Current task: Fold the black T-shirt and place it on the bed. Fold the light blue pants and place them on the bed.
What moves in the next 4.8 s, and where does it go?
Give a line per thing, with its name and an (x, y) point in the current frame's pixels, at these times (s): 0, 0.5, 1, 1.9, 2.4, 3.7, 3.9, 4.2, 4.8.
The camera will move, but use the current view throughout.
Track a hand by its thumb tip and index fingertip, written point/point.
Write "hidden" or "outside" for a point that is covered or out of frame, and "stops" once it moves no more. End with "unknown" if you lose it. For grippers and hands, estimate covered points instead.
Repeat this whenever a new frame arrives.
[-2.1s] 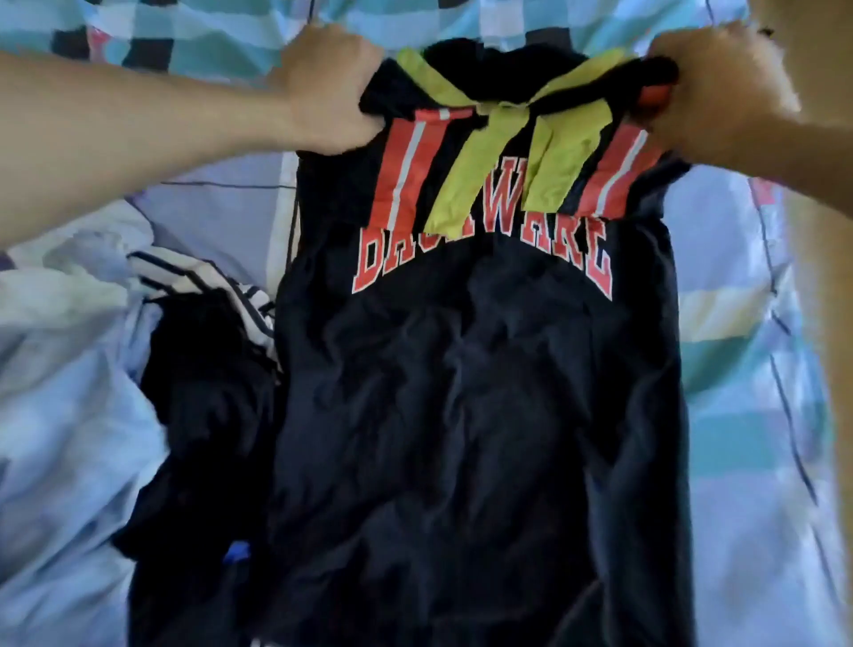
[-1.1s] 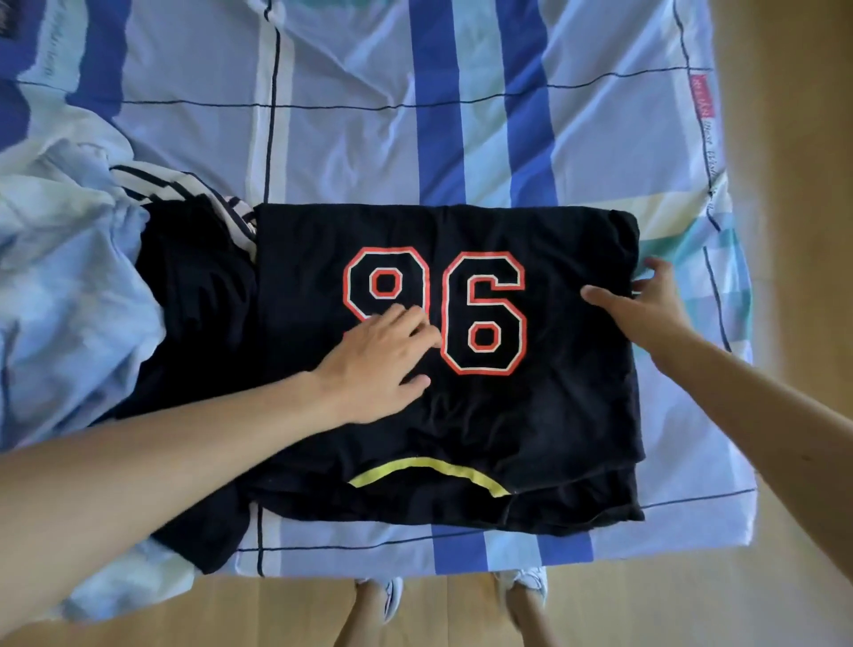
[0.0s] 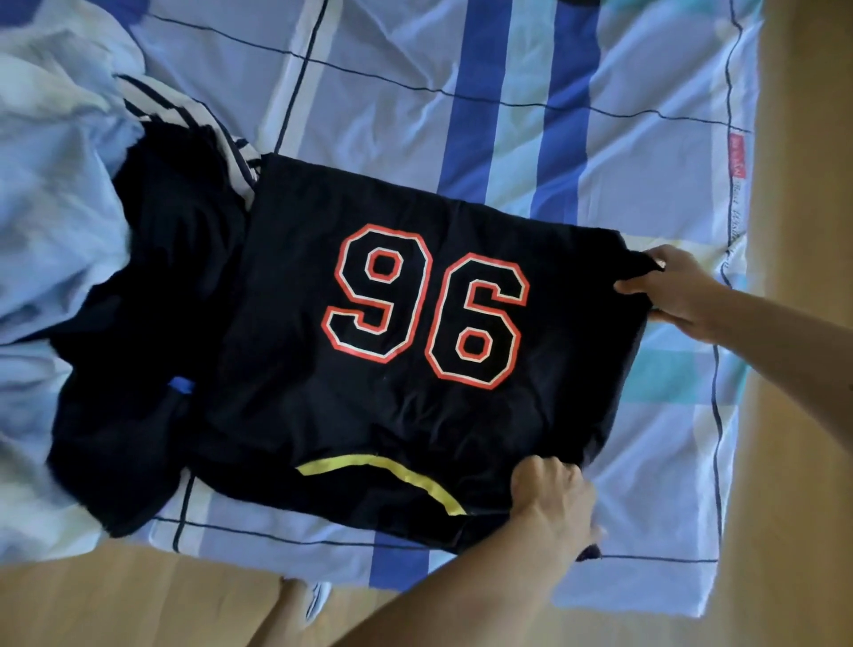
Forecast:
black T-shirt with number 96: (420, 354) (233, 303) (286, 333) (673, 433) (659, 419) (621, 402) (621, 402) (621, 402) hidden
left hand: (600, 511)/(568, 501) (236, 462)/(241, 443) (290, 368)/(271, 355) (592, 487)/(555, 445) (572, 484)/(585, 413) unknown
right hand: (614, 290)/(625, 262) (343, 98)/(385, 53) (408, 248)/(421, 250) (714, 345)/(793, 280) (623, 419)/(654, 361) outside unknown

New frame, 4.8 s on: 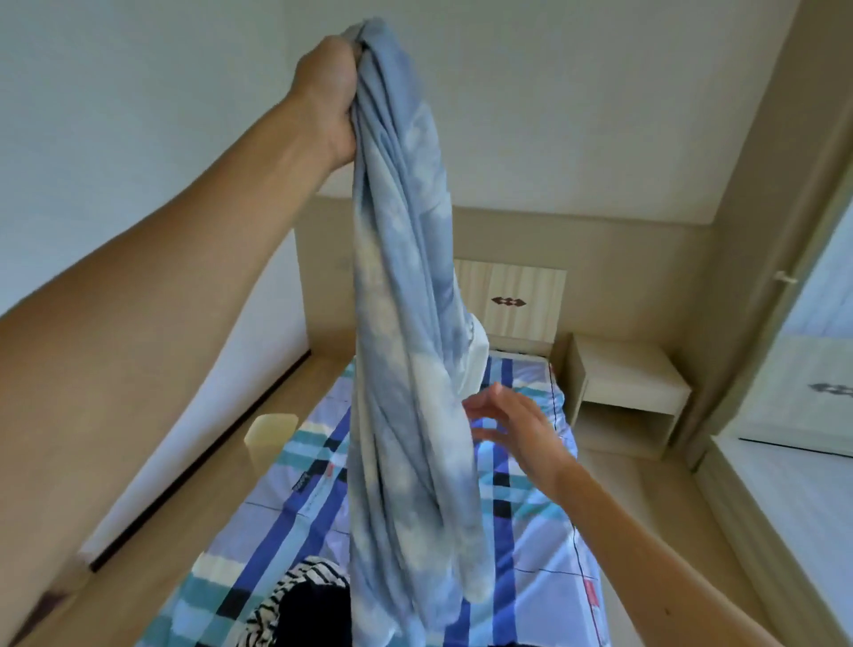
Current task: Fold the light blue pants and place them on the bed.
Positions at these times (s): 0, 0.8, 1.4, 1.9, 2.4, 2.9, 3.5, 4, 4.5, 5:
light blue tie-dye garment: (411, 367) (342, 391) (406, 408) (498, 399) (508, 385) (505, 434) (526, 434) (561, 427) (522, 412) (497, 421)
left hand: (367, 48)/(395, 75) (368, 73)/(391, 78) (292, 232)/(309, 228) (482, 255)/(484, 243) (538, 188)/(548, 199) (469, 329)/(454, 293) (506, 293)/(502, 287) (435, 153)/(417, 183) (436, 157)/(447, 171) (381, 194)/(399, 200)
right hand: (479, 391)/(470, 409) (430, 440)/(431, 437) (528, 165)/(516, 165) (534, 137)/(545, 123) (636, 162)/(649, 144) (578, 246)/(555, 247) (640, 204)/(618, 187) (745, 306)/(749, 312) (764, 253)/(730, 254) (677, 331)/(658, 311)

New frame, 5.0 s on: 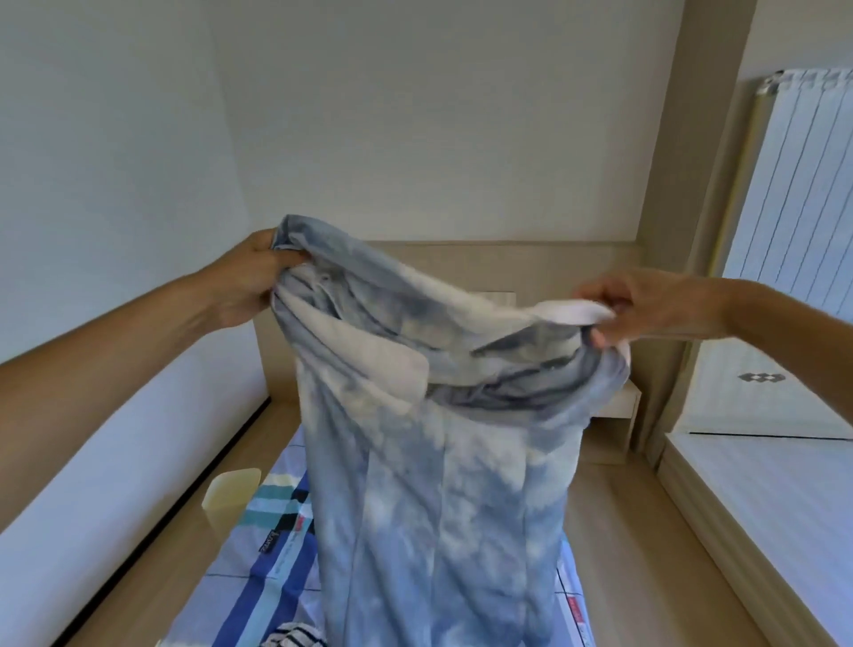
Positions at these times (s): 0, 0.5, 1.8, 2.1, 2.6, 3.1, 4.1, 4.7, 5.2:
light blue tie-dye garment: (440, 460) (345, 483) (400, 499) (440, 499) (421, 456) (403, 473) outside outside outside
left hand: (314, 256)/(332, 260) (386, 247)/(388, 257) (291, 346)/(270, 352) (378, 316)/(383, 319) (405, 337)/(420, 287) (384, 326)/(386, 314) outside outside/(402, 612) outside
right hand: (586, 357)/(570, 341) (308, 464)/(320, 434) (477, 351)/(481, 349) (439, 321)/(439, 320) (454, 318)/(480, 273) (440, 334)/(433, 324) outside outside/(475, 640) outside

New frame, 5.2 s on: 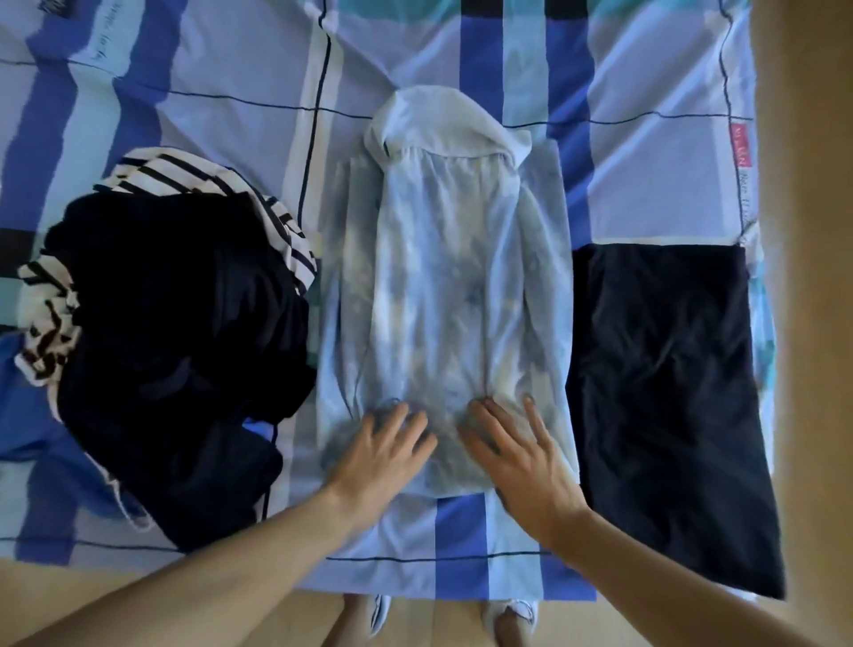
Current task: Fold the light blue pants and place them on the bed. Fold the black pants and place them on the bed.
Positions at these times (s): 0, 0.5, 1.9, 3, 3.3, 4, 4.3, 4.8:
light blue tie-dye garment: (446, 313) (441, 398) outside (751, 442) (706, 448) (706, 448) (706, 448) hidden
left hand: (367, 494)/(399, 449) (332, 457)/(357, 453) (572, 351)/(562, 314) (518, 325)/(524, 252) (221, 327)/(176, 230) unknown
right hand: (513, 476)/(471, 430) (497, 517)/(512, 503) (835, 433)/(762, 341) (623, 482)/(686, 403) (459, 417)/(500, 328) unknown

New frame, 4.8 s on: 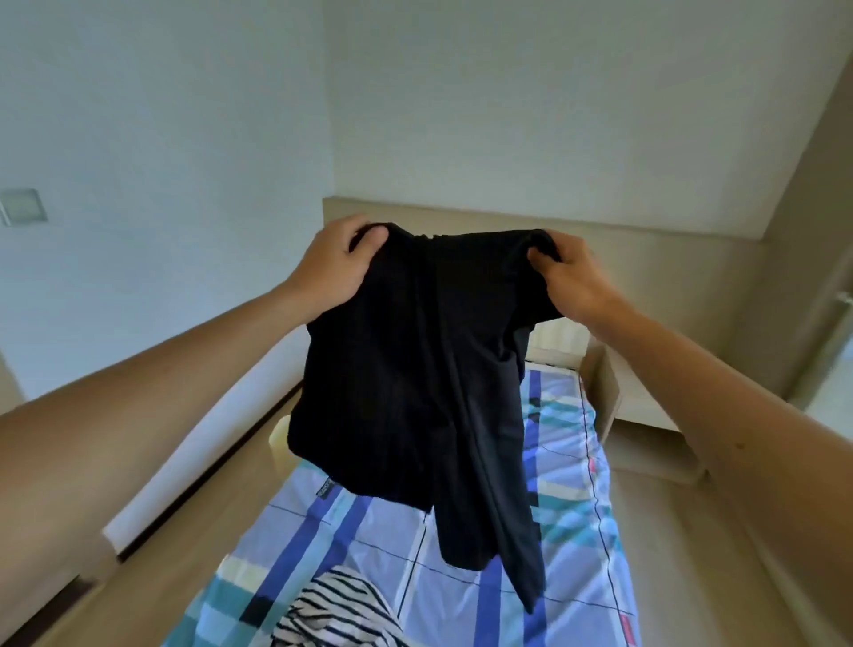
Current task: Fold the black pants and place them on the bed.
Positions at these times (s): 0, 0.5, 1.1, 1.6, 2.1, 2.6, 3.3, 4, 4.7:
black pants: (420, 380) (418, 430) (518, 405) (551, 456) (612, 445) (600, 438) (559, 429) (516, 426) (537, 532)
left hand: (382, 230)/(384, 255) (498, 145)/(486, 166) (481, 222)/(457, 175) (643, 244)/(614, 245) (707, 219)/(634, 203) (533, 266)/(530, 272) (558, 264)/(569, 240) (504, 254)/(506, 243) (489, 524)/(493, 516)
right hand: (532, 252)/(518, 261) (499, 334)/(502, 313) (569, 269)/(547, 275) (600, 226)/(565, 260) (632, 370)/(620, 361) (703, 308)/(685, 329) (604, 269)/(645, 179) (557, 258)/(564, 243) (565, 545)/(557, 521)

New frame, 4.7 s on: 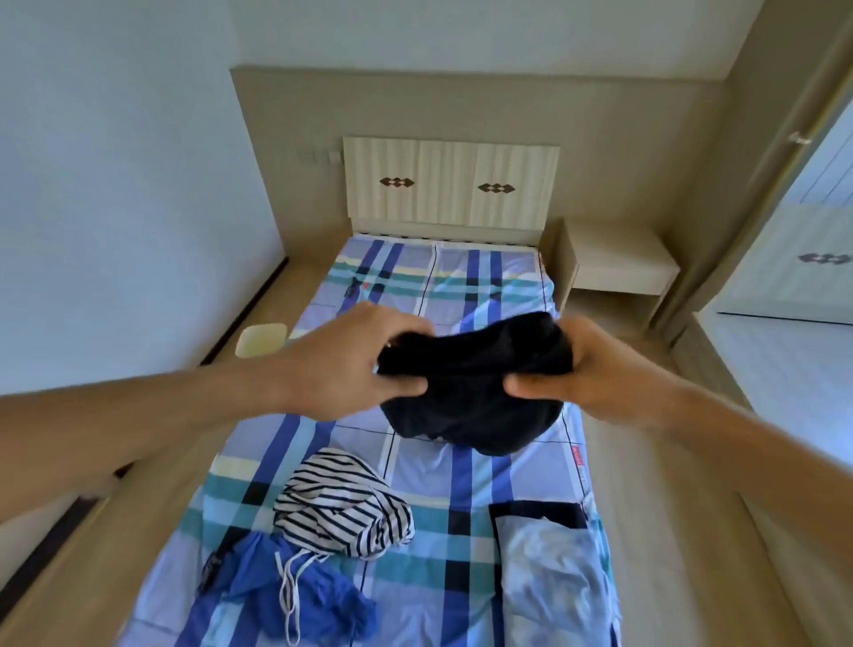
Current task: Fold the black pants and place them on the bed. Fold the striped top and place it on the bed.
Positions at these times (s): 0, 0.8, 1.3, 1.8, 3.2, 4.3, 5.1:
black pants: (473, 384) (458, 456) (454, 516) (453, 520) (476, 490) (512, 563) (497, 546)
black-and-white striped top: (343, 504) (343, 504) (343, 504) (343, 504) (343, 504) (343, 504) (361, 477)
left hand: (427, 385)/(429, 376) (442, 457)/(447, 443) (445, 646)/(443, 606) (424, 622)/(439, 623) (478, 494)/(481, 489) (449, 544)/(451, 505) (379, 454)/(381, 460)
right hand: (504, 393)/(498, 373) (481, 459)/(482, 445) outside/(468, 621) outside/(482, 638) (509, 491)/(513, 478) (535, 586)/(544, 547) (389, 522)/(399, 481)

